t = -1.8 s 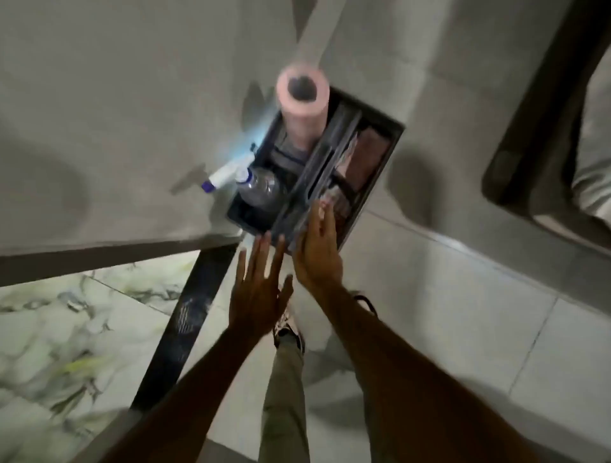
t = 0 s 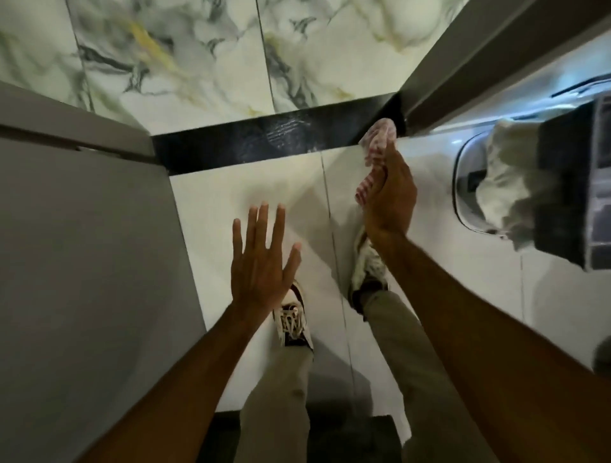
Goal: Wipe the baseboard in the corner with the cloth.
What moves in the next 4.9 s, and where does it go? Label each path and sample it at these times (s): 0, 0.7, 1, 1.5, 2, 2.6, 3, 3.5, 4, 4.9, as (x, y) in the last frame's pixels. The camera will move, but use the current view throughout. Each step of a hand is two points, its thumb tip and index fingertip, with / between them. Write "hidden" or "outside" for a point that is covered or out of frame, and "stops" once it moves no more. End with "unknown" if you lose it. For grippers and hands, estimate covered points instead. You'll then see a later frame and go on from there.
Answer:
pink and white striped cloth: (376, 153) (350, 111) (336, 137) (312, 138) (296, 132) (305, 138) (290, 120) (257, 123) (238, 126) (216, 131)
left hand: (299, 243)/(279, 207) (307, 189)/(301, 167) (305, 192)/(300, 169) (298, 192)/(293, 169) (295, 190)/(287, 169) (293, 189)/(285, 168) (288, 188)/(277, 169) (260, 200)/(245, 183) (249, 196)/(232, 184) (225, 194)/(207, 187)
right hand: (382, 159)/(380, 149) (340, 117)/(349, 99) (333, 156)/(338, 137) (310, 155)/(310, 135) (297, 148)/(294, 127) (307, 157)/(302, 138) (284, 134)/(288, 113) (255, 140)/(254, 117) (236, 144)/(232, 121) (220, 147)/(209, 128)

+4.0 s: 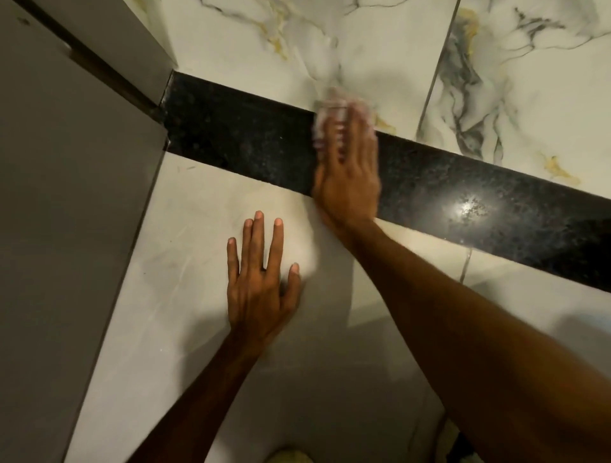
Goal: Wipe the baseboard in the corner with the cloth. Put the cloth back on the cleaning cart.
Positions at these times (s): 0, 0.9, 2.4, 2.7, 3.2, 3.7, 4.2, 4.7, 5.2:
pink and white striped cloth: (344, 126) (300, 113) (557, 186) (547, 238) (579, 253) (584, 265) (583, 255) hidden hidden
left hand: (290, 260)/(271, 222) (249, 233)/(223, 204) (403, 288)/(405, 241) (436, 292)/(442, 246) (454, 292)/(457, 247) (453, 291)/(457, 246) (458, 298)/(458, 249) unknown
right hand: (322, 155)/(339, 110) (288, 147)/(288, 102) (519, 199)/(555, 168) (512, 266)/(549, 229) (534, 274)/(592, 243) (546, 286)/(589, 255) (550, 295)/(572, 250) unknown

